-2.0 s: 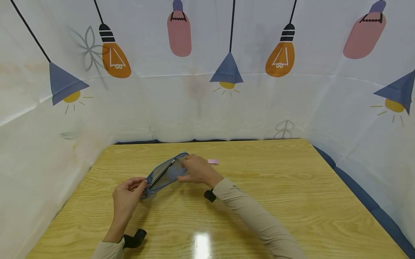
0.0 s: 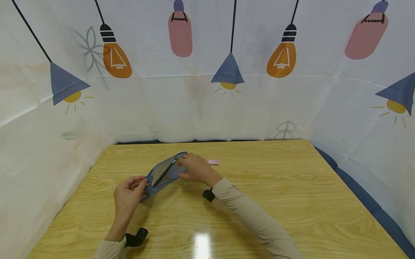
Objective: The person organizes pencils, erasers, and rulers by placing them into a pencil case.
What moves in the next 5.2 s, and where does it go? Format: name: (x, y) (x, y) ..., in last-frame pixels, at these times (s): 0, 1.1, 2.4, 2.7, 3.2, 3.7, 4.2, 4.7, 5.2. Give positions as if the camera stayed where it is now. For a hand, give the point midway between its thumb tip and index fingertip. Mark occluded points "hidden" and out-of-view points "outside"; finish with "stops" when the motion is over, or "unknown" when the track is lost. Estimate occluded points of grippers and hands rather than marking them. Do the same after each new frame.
right hand: (177, 172) (187, 167) (208, 155) (212, 154) (216, 155) (218, 158) (217, 159) (216, 163) (217, 164)

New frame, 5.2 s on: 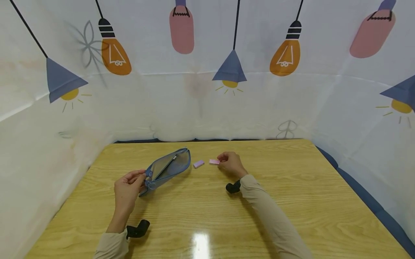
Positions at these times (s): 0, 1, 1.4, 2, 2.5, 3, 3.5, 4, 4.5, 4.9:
pink eraser: (215, 162) (215, 162) (216, 159) (217, 157) (209, 158) (200, 160) (193, 160) (189, 162) (187, 163) (185, 164)
right hand: (218, 164) (219, 162) (220, 160) (220, 159) (214, 159) (205, 162) (197, 163) (193, 164) (190, 165) (187, 166)

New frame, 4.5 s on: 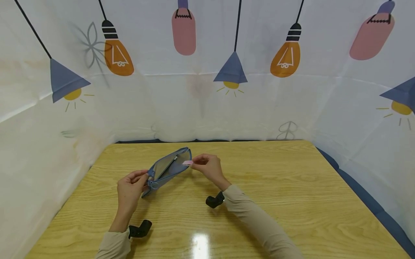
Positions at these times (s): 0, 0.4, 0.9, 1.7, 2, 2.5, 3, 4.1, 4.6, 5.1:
blue mesh pencil case: (169, 169) (168, 169) (168, 170) (167, 169) (167, 169) (166, 168) (162, 167) (159, 167) stops
pink eraser: (188, 163) (186, 164) (184, 165) (173, 165) (173, 165) (172, 164) (171, 163) stops
black pencil: (169, 167) (168, 167) (168, 167) (167, 168) (167, 168) (169, 165) (171, 161) stops
left hand: (145, 175) (145, 174) (146, 174) (144, 174) (143, 174) (142, 173) (140, 173) (136, 173) stops
right hand: (191, 165) (188, 166) (186, 166) (187, 163) (188, 162) (191, 160) (194, 158) (202, 160) (203, 161) (202, 163)

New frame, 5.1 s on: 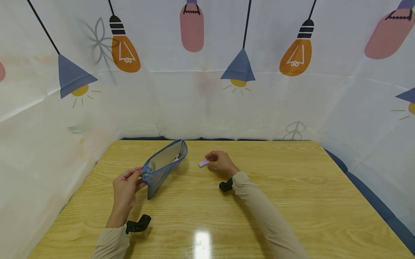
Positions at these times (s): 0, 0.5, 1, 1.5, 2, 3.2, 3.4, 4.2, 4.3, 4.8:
blue mesh pencil case: (163, 165) (164, 166) (164, 166) (165, 166) (168, 167) (178, 168) (180, 168) (187, 171) stops
pink eraser: (175, 160) (176, 161) (176, 161) (176, 161) (176, 162) (181, 163) (184, 164) (192, 165) (193, 166) hidden
purple eraser: (204, 163) (203, 164) (204, 165) (206, 164) (209, 161) (214, 159) (213, 158) (202, 163) (200, 163) (194, 169)
black pencil: (177, 157) (177, 157) (177, 157) (177, 158) (176, 160) (177, 165) (179, 165) (187, 168) stops
left hand: (140, 170) (141, 170) (141, 170) (142, 171) (146, 171) (158, 173) (160, 173) (168, 173) stops
right hand: (207, 162) (207, 166) (208, 166) (210, 166) (212, 163) (219, 161) (218, 161) (207, 164) (205, 165) (199, 170)

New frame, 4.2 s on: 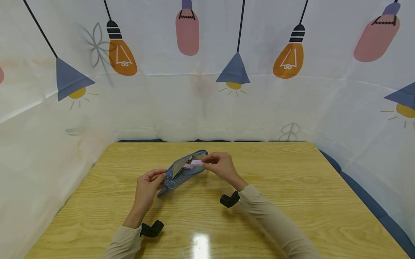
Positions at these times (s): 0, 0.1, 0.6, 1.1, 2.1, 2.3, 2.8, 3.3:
blue mesh pencil case: (184, 171) (185, 172) (185, 173) (185, 174) (186, 174) (186, 174) (189, 174) (194, 172)
pink eraser: (188, 166) (189, 167) hidden hidden hidden hidden (194, 168) (196, 167)
purple eraser: (197, 163) (196, 163) (190, 169) (188, 170) stops
left hand: (165, 174) (165, 174) (166, 174) (166, 175) (167, 175) (168, 175) (170, 174) (175, 176)
right hand: (203, 165) (201, 165) (195, 171) (191, 172) (189, 174) (189, 174) (198, 167) (221, 165)

